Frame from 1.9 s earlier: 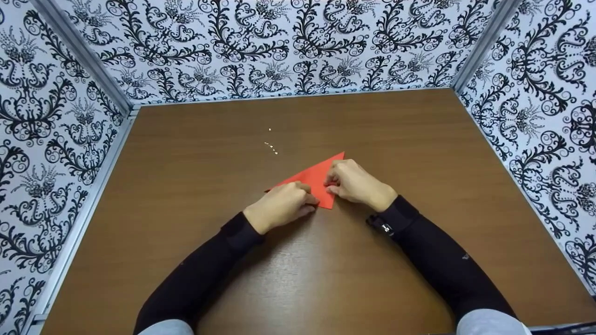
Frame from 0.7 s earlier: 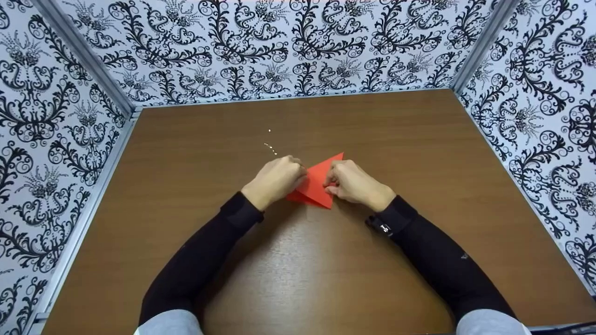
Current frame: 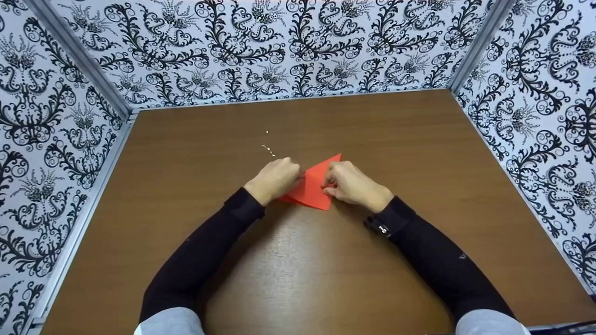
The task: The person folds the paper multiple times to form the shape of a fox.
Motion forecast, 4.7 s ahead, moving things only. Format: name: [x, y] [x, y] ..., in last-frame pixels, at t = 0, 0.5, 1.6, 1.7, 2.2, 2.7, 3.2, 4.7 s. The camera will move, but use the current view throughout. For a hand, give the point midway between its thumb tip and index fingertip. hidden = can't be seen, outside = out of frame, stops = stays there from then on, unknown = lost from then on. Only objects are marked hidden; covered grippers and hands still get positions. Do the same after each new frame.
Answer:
left hand: [301, 183] [303, 185] [301, 187] [301, 187] [296, 188] [293, 190] [292, 190] [271, 201]

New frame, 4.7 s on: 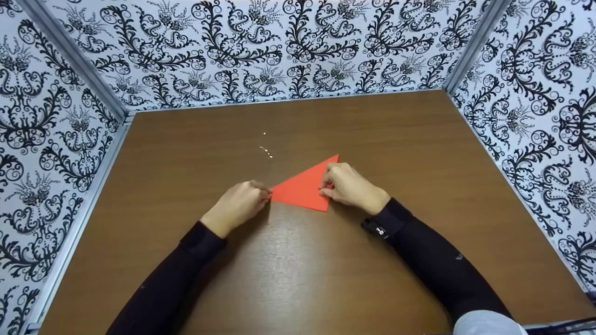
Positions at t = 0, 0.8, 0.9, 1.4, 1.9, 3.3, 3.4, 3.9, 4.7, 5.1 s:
left hand: [269, 202] [260, 207] [258, 208] [256, 206] [258, 204] [292, 200] stops
right hand: [323, 194] [324, 195] [324, 195] [323, 195] [323, 194] [323, 194] [323, 195] [328, 177] [339, 159] [338, 159]

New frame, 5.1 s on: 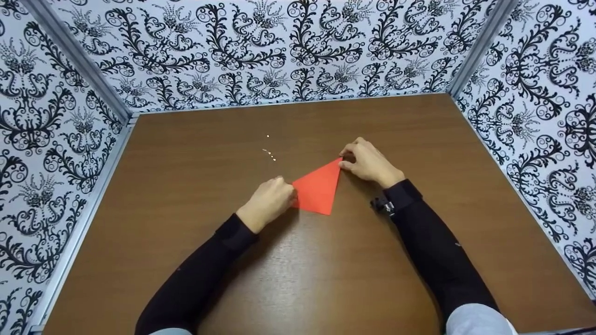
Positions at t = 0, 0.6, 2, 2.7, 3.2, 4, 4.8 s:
red origami paper: [311, 190] [311, 190] [311, 183] [307, 153] [306, 149] [299, 150] [306, 164]
left hand: [294, 204] [293, 203] [293, 180] [296, 147] [298, 141] [293, 144] [306, 158]
right hand: [341, 163] [341, 161] [344, 148] [348, 134] [351, 131] [346, 139] [326, 148]

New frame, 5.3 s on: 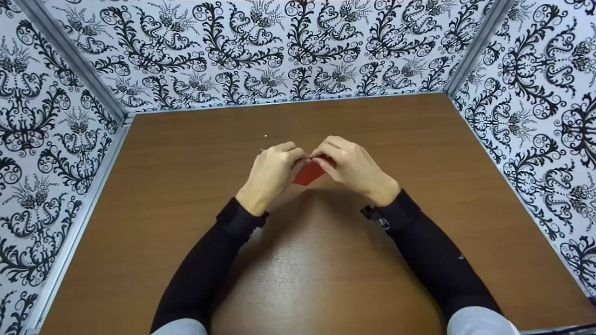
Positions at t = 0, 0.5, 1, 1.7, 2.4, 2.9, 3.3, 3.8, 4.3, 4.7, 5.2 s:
red origami paper: [306, 169] [307, 170] [305, 169] [293, 159] [290, 156] [287, 157] [286, 158] [293, 162] [302, 167] [304, 169] [307, 169]
left hand: [309, 162] [310, 162] [308, 161] [294, 152] [288, 151] [283, 151] [284, 152] [293, 158] [303, 163] stops
right hand: [315, 161] [316, 161] [318, 160] [335, 146] [342, 142] [345, 142] [344, 142] [332, 145] [317, 159] stops

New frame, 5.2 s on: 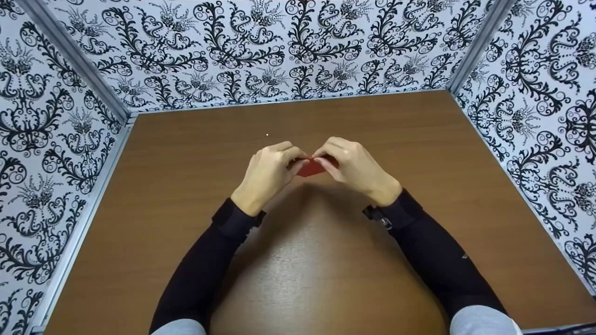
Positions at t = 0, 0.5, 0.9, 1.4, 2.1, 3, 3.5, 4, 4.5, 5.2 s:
red origami paper: [308, 167] [310, 170] [311, 165] [315, 159] [325, 152] [333, 148] [324, 155] [317, 164] [313, 169] [312, 179]
left hand: [309, 162] [310, 163] [304, 160] [293, 154] [277, 146] [270, 141] [289, 145] [299, 155] [297, 157] [295, 164]
right hand: [317, 161] [317, 162] [321, 159] [329, 154] [339, 145] [347, 142] [339, 148] [331, 155] [326, 159] [323, 164]

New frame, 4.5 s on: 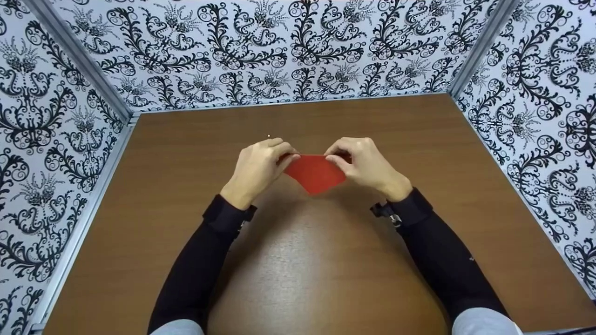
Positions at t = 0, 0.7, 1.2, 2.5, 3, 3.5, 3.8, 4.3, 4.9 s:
red origami paper: [314, 170] [313, 180] [313, 185] [318, 191] [318, 191] [316, 191] stops
left hand: [299, 158] [297, 165] [295, 173] [308, 195] [309, 200] [309, 201] [309, 200] stops
right hand: [327, 160] [324, 165] [325, 173] [327, 179] [327, 179] [332, 173] [349, 168] [344, 189] [324, 219]

